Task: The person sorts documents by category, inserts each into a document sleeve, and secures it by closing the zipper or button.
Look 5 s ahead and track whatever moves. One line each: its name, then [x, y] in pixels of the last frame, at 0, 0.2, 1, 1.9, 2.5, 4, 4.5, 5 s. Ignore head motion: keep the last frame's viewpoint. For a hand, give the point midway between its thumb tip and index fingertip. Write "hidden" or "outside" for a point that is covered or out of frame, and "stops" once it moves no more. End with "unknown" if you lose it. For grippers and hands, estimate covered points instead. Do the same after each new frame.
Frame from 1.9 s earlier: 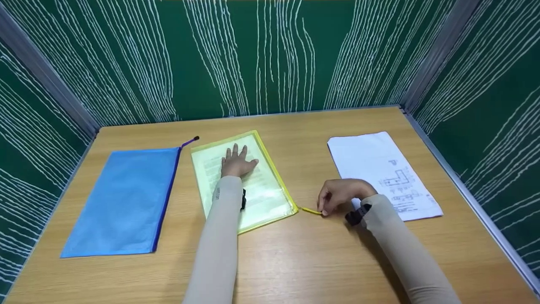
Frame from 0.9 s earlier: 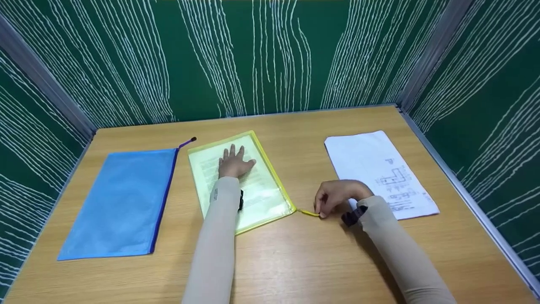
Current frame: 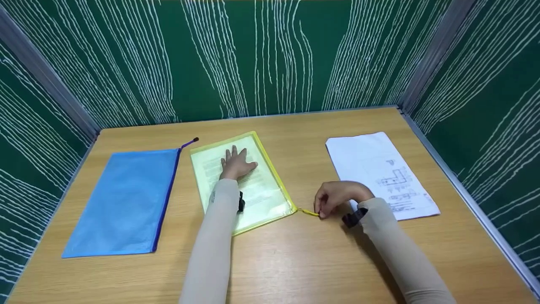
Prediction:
yellow zip document sleeve: [244, 182] [243, 183] [243, 183] [243, 184] [243, 184] [254, 185] [267, 182] [282, 181]
left hand: [262, 154] [259, 153] [229, 150] [202, 162] [205, 167] [223, 169] [237, 166] [253, 163]
right hand: [330, 214] [329, 213] [311, 181] [299, 168] [292, 172] [296, 175] [311, 176] [327, 177]

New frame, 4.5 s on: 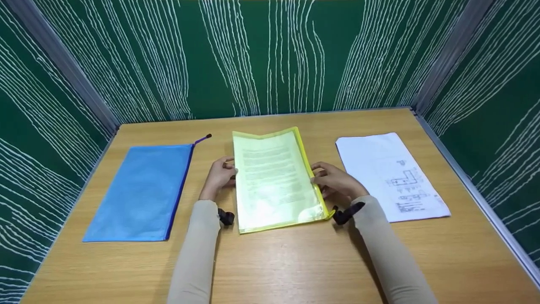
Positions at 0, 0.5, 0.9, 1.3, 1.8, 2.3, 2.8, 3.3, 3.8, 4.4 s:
yellow zip document sleeve: [277, 179] [291, 178] [300, 177] stops
left hand: [247, 162] [263, 159] [271, 157] [277, 159] [279, 160] [279, 160] [276, 159] [263, 157] [237, 156] [206, 162]
right hand: [320, 174] [336, 175] [344, 176] [350, 177] [353, 177] [354, 179] [354, 176] [360, 164] [377, 155] [404, 156]

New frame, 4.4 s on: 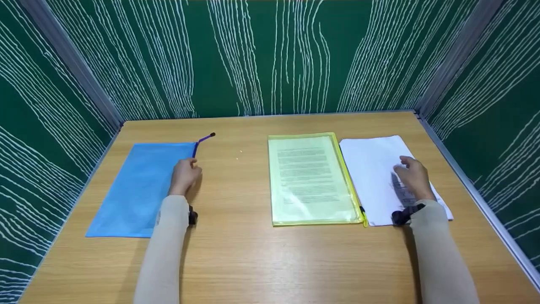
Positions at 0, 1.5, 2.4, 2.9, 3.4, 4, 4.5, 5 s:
blue zip document sleeve: [146, 189] [147, 188] [148, 189] [151, 189] [167, 189] [183, 189] [195, 190] [203, 189]
white papers with technical drawing: [391, 179] [391, 182] [396, 177] [388, 174] [379, 171] [369, 169] [359, 168] [344, 168]
left hand: [210, 161] [197, 171] [198, 170] [202, 171] [216, 169] [230, 169] [240, 168] [248, 168]
right hand: [408, 159] [435, 170] [443, 167] [431, 162] [421, 159] [410, 161] [402, 160] [388, 157]

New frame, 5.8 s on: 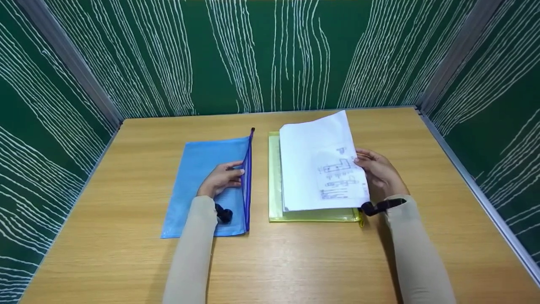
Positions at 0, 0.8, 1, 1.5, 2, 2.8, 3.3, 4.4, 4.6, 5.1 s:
white papers with technical drawing: [321, 164] [302, 173] [300, 173] [300, 175] [299, 174] [294, 174] [293, 176] [291, 176] stops
left hand: [255, 165] [263, 163] stops
right hand: [364, 154] [344, 158] [342, 158] [341, 160] [340, 159] [336, 164] [336, 166] [332, 167] [330, 167] [326, 168]

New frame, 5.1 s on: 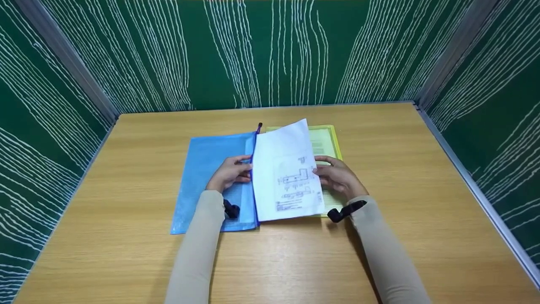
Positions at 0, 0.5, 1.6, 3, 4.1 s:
white papers with technical drawing: [285, 172] [283, 172] [276, 173] [266, 176] [262, 176]
right hand: [323, 164] [319, 163] [305, 164] [285, 165] [276, 165]

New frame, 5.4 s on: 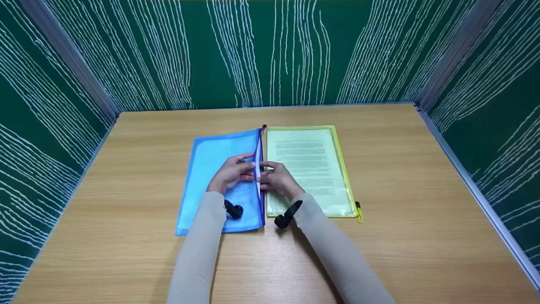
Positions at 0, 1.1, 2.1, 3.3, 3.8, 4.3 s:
left hand: [266, 157] [268, 160] [269, 159] [266, 146] unknown
right hand: [269, 170] [275, 169] [284, 158] [286, 134] [282, 129] [276, 126]

